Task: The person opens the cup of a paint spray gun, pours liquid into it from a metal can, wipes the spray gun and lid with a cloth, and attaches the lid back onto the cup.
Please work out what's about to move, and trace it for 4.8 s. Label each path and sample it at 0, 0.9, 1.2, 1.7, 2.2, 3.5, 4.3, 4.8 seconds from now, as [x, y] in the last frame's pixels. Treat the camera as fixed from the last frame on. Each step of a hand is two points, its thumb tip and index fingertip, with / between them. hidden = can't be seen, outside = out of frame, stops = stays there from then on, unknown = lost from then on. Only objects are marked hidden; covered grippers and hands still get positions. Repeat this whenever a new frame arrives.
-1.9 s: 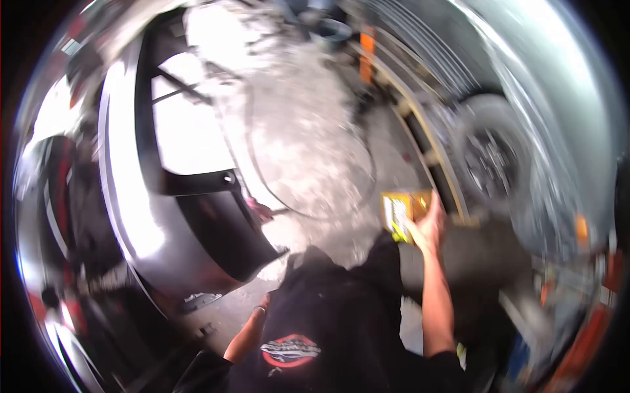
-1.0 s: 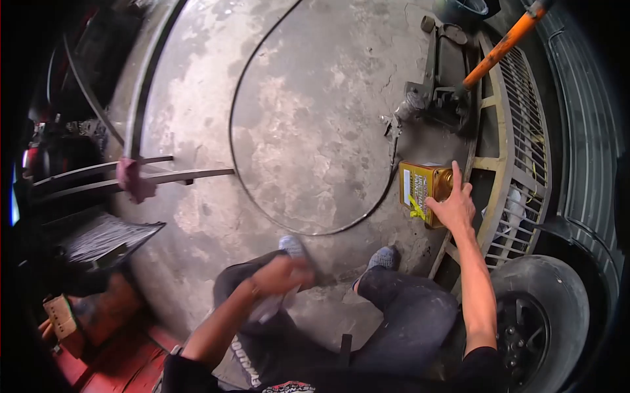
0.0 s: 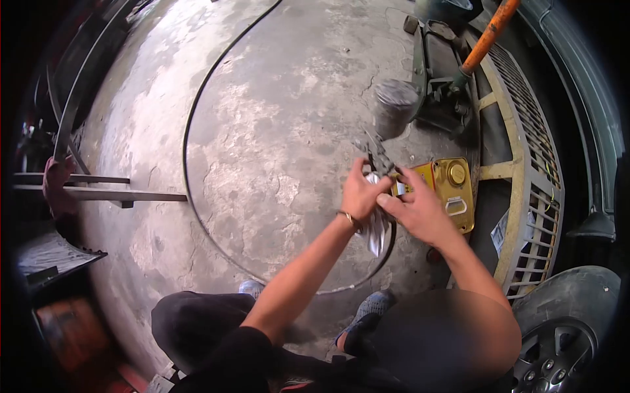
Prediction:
paint spray gun with metal cup: [380, 145] [399, 174] [369, 188] [388, 177] [391, 170] [360, 189] [329, 199] [335, 107]
round spray gun cup lid: [396, 93] [456, 103] [430, 112] [443, 104] [446, 100] [400, 104] [337, 107] [436, 121]
white cloth: [376, 224] [373, 244] [378, 243] stops
left hand: [387, 180]/[371, 162] [378, 218]/[383, 214] [345, 197]/[368, 200] [383, 228]/[399, 233] [378, 221]/[391, 222] [360, 198]/[357, 194] [335, 175]/[350, 181] [341, 126]/[330, 130]
right hand: [383, 200]/[396, 174] [389, 182]/[387, 190] [361, 194]/[362, 198] [375, 178]/[377, 200] [379, 170]/[384, 183] [373, 202]/[375, 184] [348, 223]/[350, 199] [411, 162]/[430, 96]

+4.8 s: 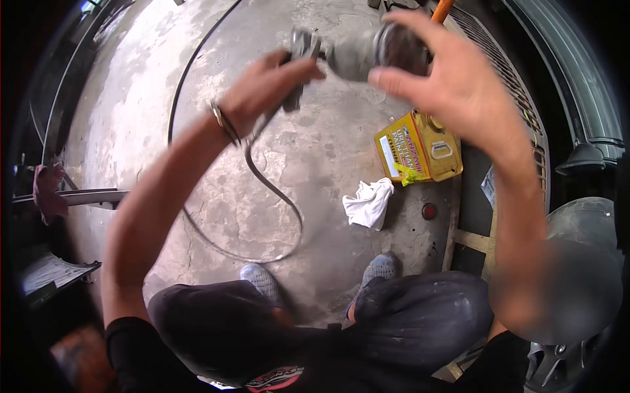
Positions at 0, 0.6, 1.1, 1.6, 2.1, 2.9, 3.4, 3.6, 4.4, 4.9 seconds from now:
yellow metal can: [418, 149] [418, 149] [418, 149] [416, 104] [408, 89] [418, 69] [427, 108] [425, 117] [424, 125] [424, 125]
paint spray gun with metal cup: [313, 54] [306, 144] [290, 131] [309, 115] [312, 113] [318, 118] [322, 138] [328, 147] [463, 180] [463, 181]
round spray gun cup lid: [402, 52] [432, 212] [404, 224] [404, 224] [404, 224] [404, 224] [404, 224] [404, 224] [404, 224] [376, 190]
left hand: [320, 69]/[310, 79] [304, 143]/[310, 147] [295, 129]/[294, 135] [318, 124]/[298, 137] [325, 120]/[310, 138] [327, 120]/[318, 140] [324, 144]/[326, 144] [329, 151]/[334, 146] [441, 180]/[430, 184] [424, 232]/[418, 218]
right hand: [386, 79]/[393, 31] [463, 204]/[428, 187] [415, 207]/[439, 191] [417, 139]/[459, 106] [408, 115]/[408, 60] [418, 99]/[412, 42] [426, 139]/[461, 110] [424, 140]/[456, 122] [443, 198]/[452, 177] [456, 209]/[447, 203]

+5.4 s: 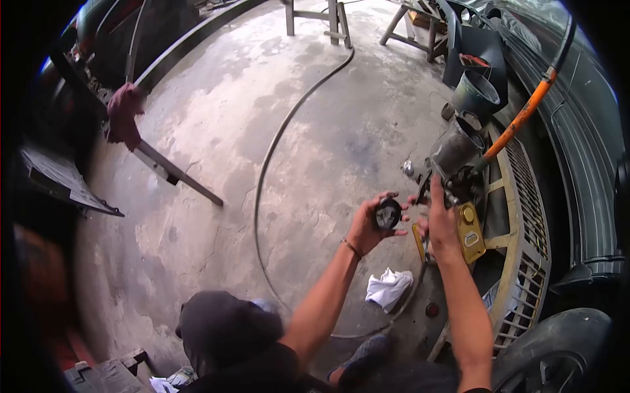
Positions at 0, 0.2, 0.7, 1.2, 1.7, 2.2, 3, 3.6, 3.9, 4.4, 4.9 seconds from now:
paint spray gun with metal cup: [435, 172] [430, 180] [426, 189] [428, 188] [375, 205] [367, 206] [360, 206] [356, 209] [362, 207] stops
round spray gun cup lid: [387, 213] [396, 233] [384, 256] [389, 254] [334, 192] [329, 198] [322, 195] [322, 201] [320, 197] stops
left hand: [380, 196]/[398, 195] [403, 212]/[413, 213] [401, 238]/[406, 243] [404, 241]/[408, 239] [313, 175]/[338, 169] [306, 186]/[332, 178] [301, 186]/[320, 178] [302, 191]/[317, 185] [307, 186]/[316, 181] [316, 187]/[315, 175] [315, 186]/[319, 177]
right hand: [436, 177]/[419, 191] [425, 178]/[415, 189] [421, 184]/[413, 193] [425, 183]/[414, 195] [371, 209]/[368, 220] [358, 211]/[358, 222] [363, 205]/[359, 231] [357, 207]/[357, 235] [360, 207]/[362, 229] stops

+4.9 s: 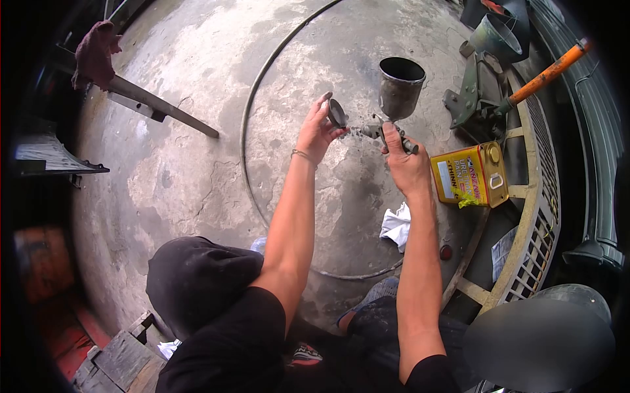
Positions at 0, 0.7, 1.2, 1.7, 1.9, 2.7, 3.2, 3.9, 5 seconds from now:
paint spray gun with metal cup: [388, 127] [378, 128] [378, 125] [384, 122] [387, 119] [388, 123] [389, 122] [390, 115] [390, 113]
round spray gun cup lid: [336, 113] [331, 117] [337, 118] [345, 119] [353, 121] [341, 116] [343, 119] [346, 116] [340, 107]
left hand: [326, 103]/[330, 94] [324, 107]/[329, 98] [337, 113]/[334, 99] [352, 124]/[344, 108] [356, 124]/[349, 109] [356, 121]/[338, 102] [358, 123]/[340, 103] [361, 124]/[341, 97] [355, 111]/[332, 90]
right hand: [385, 126]/[388, 154] [376, 128]/[381, 151] [374, 126]/[380, 146] [378, 124]/[383, 146] [384, 120]/[387, 149] [383, 124]/[389, 149] [380, 124]/[390, 142] stops

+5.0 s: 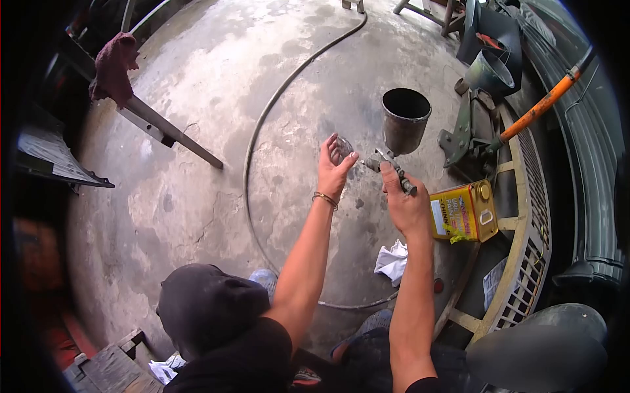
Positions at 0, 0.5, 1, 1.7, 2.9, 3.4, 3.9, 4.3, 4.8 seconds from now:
paint spray gun with metal cup: [390, 161] [384, 163] [387, 163] [392, 160] [367, 179] [381, 166] [397, 166] [391, 167] [389, 168]
left hand: [356, 155]/[335, 133] [359, 158]/[340, 137] [363, 160]/[341, 135] [366, 163]/[345, 137] [346, 165]/[340, 144] [351, 164]/[344, 145] [354, 164]/[343, 139] [344, 161]/[338, 143] [353, 166]/[343, 142]
right hand: [385, 166]/[387, 187] [378, 167]/[384, 187] [381, 166]/[385, 185] [388, 164]/[388, 185] [364, 195]/[371, 201] [378, 171]/[380, 188] [394, 166]/[392, 192] [389, 168]/[387, 189] [385, 168]/[383, 186]

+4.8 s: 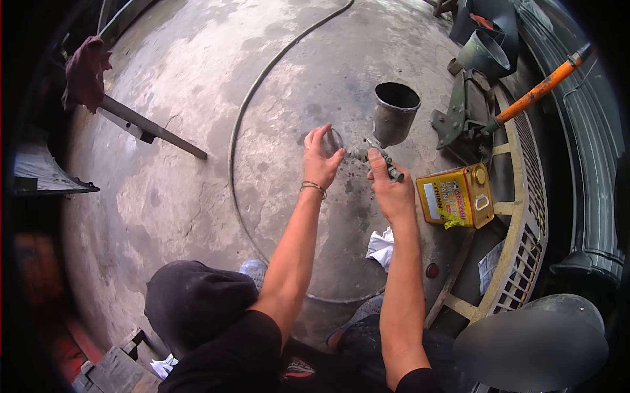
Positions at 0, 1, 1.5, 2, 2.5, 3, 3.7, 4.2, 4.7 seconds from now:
paint spray gun with metal cup: [377, 152] [381, 149] [383, 150] [372, 155] [377, 151] [351, 171] [378, 152] [380, 155] [354, 168]
left hand: [340, 150]/[328, 125] [349, 145]/[330, 121] [348, 145]/[334, 122] [348, 150]/[331, 122] [345, 144]/[330, 118] [315, 132]/[318, 118] [338, 155]/[331, 131] [346, 158]/[337, 132] [337, 143]/[317, 116]
right hand: [372, 153]/[371, 172] [376, 150]/[371, 174] [379, 150]/[376, 179] [367, 163]/[368, 176] [370, 157]/[368, 176] [347, 189]/[357, 199] [377, 157]/[368, 181] [371, 160]/[366, 176] [348, 183]/[356, 195]

